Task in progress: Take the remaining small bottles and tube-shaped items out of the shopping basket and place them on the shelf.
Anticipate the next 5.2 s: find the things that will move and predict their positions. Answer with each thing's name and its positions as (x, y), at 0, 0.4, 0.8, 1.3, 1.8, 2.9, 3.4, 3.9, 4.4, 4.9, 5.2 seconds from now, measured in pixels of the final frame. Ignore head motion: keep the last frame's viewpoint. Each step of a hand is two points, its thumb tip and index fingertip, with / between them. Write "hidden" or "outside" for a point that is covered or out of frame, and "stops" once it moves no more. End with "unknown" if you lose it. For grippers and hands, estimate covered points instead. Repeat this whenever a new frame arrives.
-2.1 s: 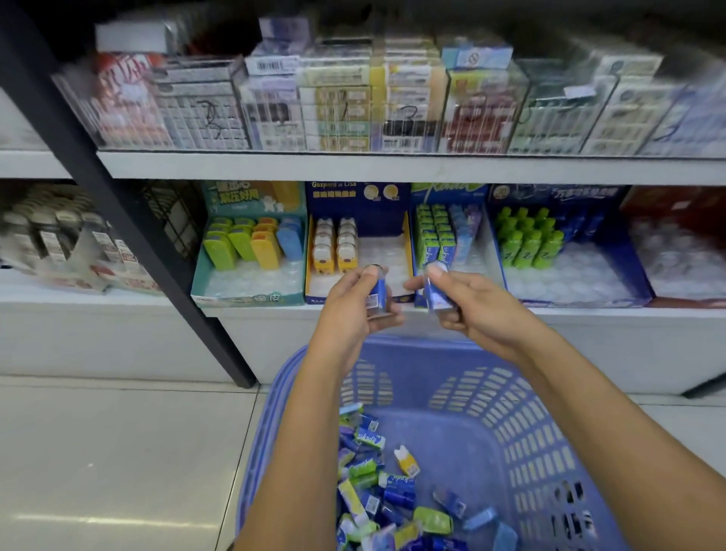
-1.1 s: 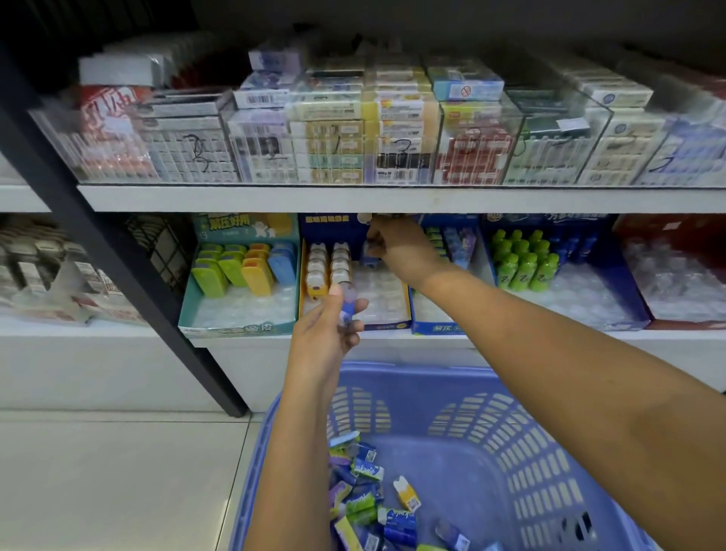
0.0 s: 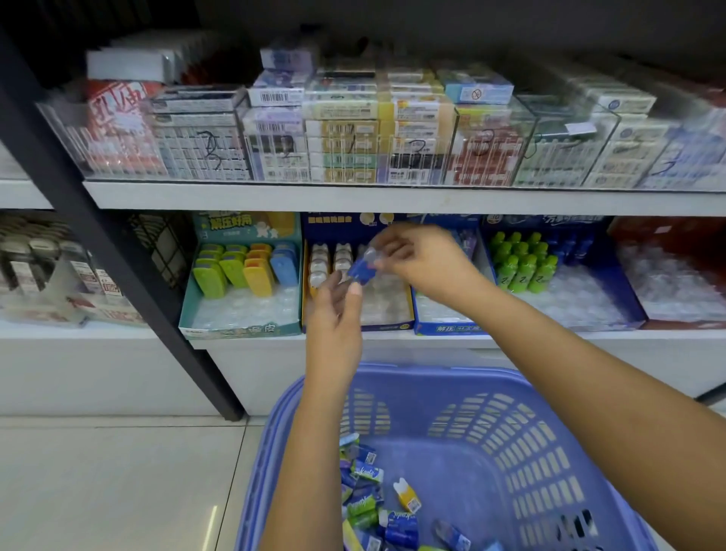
blue eraser with clear cap: (364, 267) (391, 251) stops
lime green flat case: outside outside outside outside outside (456, 495) (475, 431) (471, 269) (402, 250) (227, 274) (231, 277)
lime green flat case: hidden hidden hidden hidden hidden hidden (405, 487) (381, 322) (335, 309) (176, 319) (180, 325)
left hand: (354, 284)/(349, 270) (378, 326)/(370, 300) (380, 329)/(374, 304) (406, 446)/(399, 454) (360, 490)/(366, 483) outside/(365, 540) (410, 497)/(404, 498) (395, 309)/(392, 325) (345, 327)/(350, 311) (172, 321)/(191, 308) (167, 329)/(188, 319)
right hand: (371, 262)/(370, 250) (397, 247)/(393, 236) (401, 241)/(404, 247) (443, 458)/(440, 440) outside/(427, 539) (450, 495)/(453, 492) (465, 421)/(460, 416) (471, 270)/(479, 250) (406, 251)/(413, 231) (227, 272)/(225, 254) (233, 277)/(232, 260)

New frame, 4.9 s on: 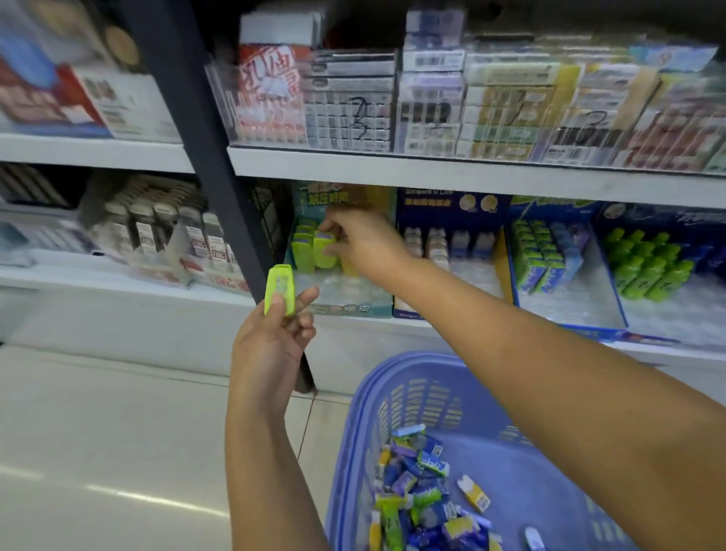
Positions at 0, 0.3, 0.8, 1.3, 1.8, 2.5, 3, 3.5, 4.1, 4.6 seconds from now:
lime green flat case: (279, 290) (281, 296) (287, 290) (286, 264) (302, 261) stops
purple and yellow stick eraser: (459, 527) (459, 527) (459, 527) (459, 527) (459, 527) (459, 527) (459, 527) (460, 529) (491, 431) (510, 321)
blue eraser with clear cap: hidden hidden hidden hidden hidden hidden hidden (436, 511) (447, 416) (469, 312)
left hand: (279, 291)/(295, 280) (273, 299)/(290, 291) (294, 299)/(302, 297) (285, 274)/(305, 270) (330, 307)/(317, 283) (329, 306)/(318, 284) (433, 443)/(426, 455) (431, 515)/(428, 495) (460, 416)/(461, 424) (488, 299)/(496, 314)
right hand: (324, 248)/(322, 230) (327, 254)/(325, 236) (322, 272)/(307, 240) (304, 267)/(295, 251) (303, 251)/(298, 238) (313, 253)/(296, 237) (492, 491)/(478, 460) (474, 545)/(454, 505) (483, 439)/(491, 429) (515, 330)/(503, 306)

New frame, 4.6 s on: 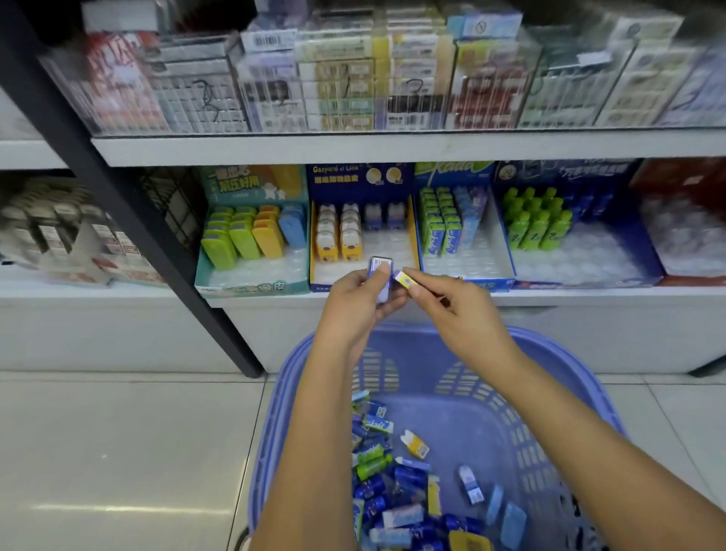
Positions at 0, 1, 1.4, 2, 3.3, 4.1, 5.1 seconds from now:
purple and yellow stick eraser: (406, 281) (481, 204) (482, 208) hidden (482, 212) stops
blue eraser with clear cap: (380, 278) (417, 270) (413, 261) (385, 214) (374, 223) stops
blue mini Pepsi bottle: hidden hidden hidden hidden hidden (456, 527) (491, 305)
blue mini Pepsi bottle: hidden hidden hidden hidden (413, 477) (418, 484) (449, 308)
left hand: (386, 264)/(395, 276) (412, 259)/(426, 271) (411, 265)/(422, 261) (387, 259)/(385, 257) (402, 437)/(402, 440) (415, 480)/(405, 474) (484, 314)/(478, 315)
right hand: (409, 288)/(400, 268) (486, 197)/(485, 193) (479, 195)/(474, 188) (384, 212)/(381, 193) (469, 483)/(466, 471) (464, 542)/(455, 512) (495, 299)/(478, 282)

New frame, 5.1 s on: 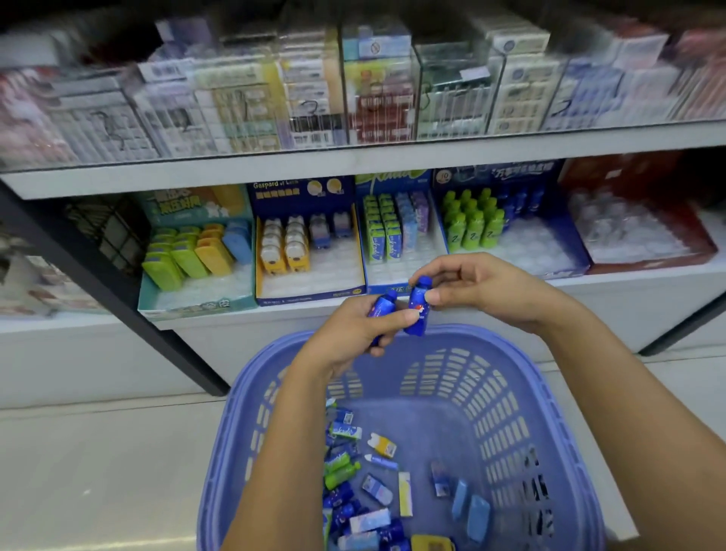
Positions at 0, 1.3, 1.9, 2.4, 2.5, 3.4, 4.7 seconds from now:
blue mini Pepsi bottle: (419, 307) (523, 213) stops
blue mini Pepsi bottle: (381, 312) (455, 266) (444, 241) (551, 193) (551, 195) hidden (540, 211)
blue eraser with clear cap: (439, 478) (439, 478) (439, 478) (439, 478) (439, 478) (439, 478) (435, 459)
left hand: (417, 315)/(413, 317) (443, 272)/(464, 263) (448, 262)/(441, 229) (467, 286)/(453, 253) (463, 288)/(453, 252) (445, 313)/(448, 311) (383, 472)/(378, 468)
right hand: (425, 301)/(410, 285) (526, 214)/(521, 194) (458, 224)/(462, 235) (557, 185)/(571, 169) (557, 190)/(566, 178) (496, 240)/(505, 235) (433, 467)/(437, 451)

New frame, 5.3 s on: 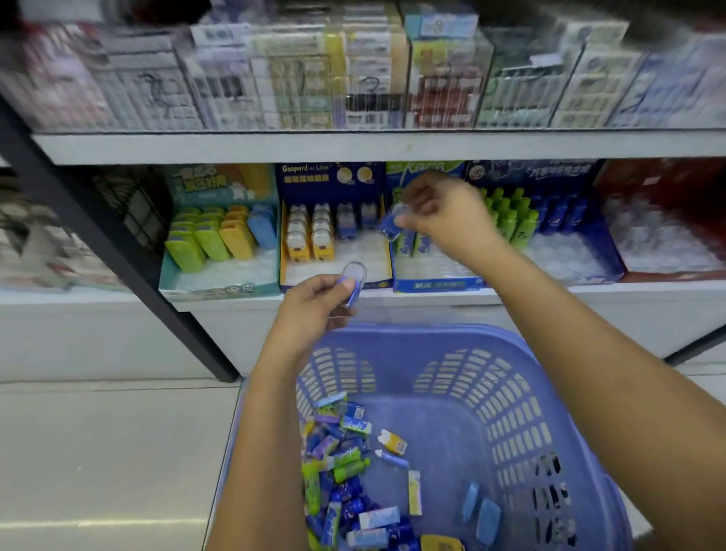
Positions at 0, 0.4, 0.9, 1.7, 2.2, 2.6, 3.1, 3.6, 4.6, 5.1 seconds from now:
blue eraser with clear cap: (394, 222) (371, 219) (369, 222) hidden hidden (369, 224) stops
blue eraser with clear cap: (352, 283) (313, 265) (318, 257) (348, 221) (346, 232) stops
pink and blue stick eraser: (379, 517) (379, 517) (379, 517) (379, 517) (379, 517) (379, 517) (379, 517) (407, 469) (468, 222) (444, 233)
pink and blue stick eraser: (368, 537) (368, 537) (368, 537) (368, 537) (368, 537) (368, 537) (368, 537) (375, 538) (409, 276) (407, 269)
left hand: (352, 279)/(355, 286) (322, 271)/(316, 259) (324, 263)/(316, 249) (343, 273)/(334, 251) (345, 284)/(342, 267) (354, 306)/(358, 312) (351, 527)/(348, 514) (368, 544)/(350, 522) (405, 269)/(404, 271) (407, 268)/(401, 261)
right hand: (397, 219)/(402, 202) (372, 216)/(369, 204) (370, 220)/(368, 207) (353, 218)/(353, 202) (348, 229)/(348, 216) (361, 272)/(357, 255) (390, 515)/(386, 486) (405, 474)/(416, 469) (474, 223)/(469, 213) (450, 228)/(449, 218)

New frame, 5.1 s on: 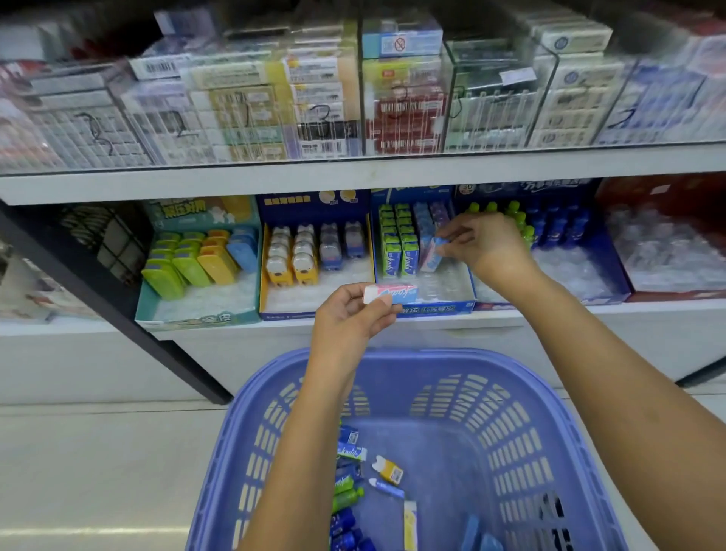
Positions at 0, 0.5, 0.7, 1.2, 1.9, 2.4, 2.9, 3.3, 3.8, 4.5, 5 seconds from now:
pink and blue stick eraser: (390, 294) (406, 292) (394, 276) (445, 252) (433, 265) stops
yellow flat case: outside outside outside outside outside outside outside (436, 543) (425, 458) (356, 321) (219, 265)
blue mini Pepsi bottle: hidden hidden hidden hidden outside outside outside outside outside (337, 336) (162, 317)
left hand: (388, 295)/(383, 287) (401, 300)/(395, 292) (390, 285)/(388, 278) (436, 335)/(427, 283) (432, 329)/(428, 292) (354, 490)/(357, 486) outside outside/(382, 548) outside (343, 315)/(365, 332) (180, 303)/(195, 316)
right hand: (438, 248)/(438, 237) (432, 256)/(430, 243) (413, 256)/(419, 253) (451, 250)/(454, 238) (439, 264)/(437, 247) (419, 520)/(399, 501) outside outside/(442, 537) (419, 454)/(421, 460) (367, 328)/(362, 300) (231, 266)/(224, 242)

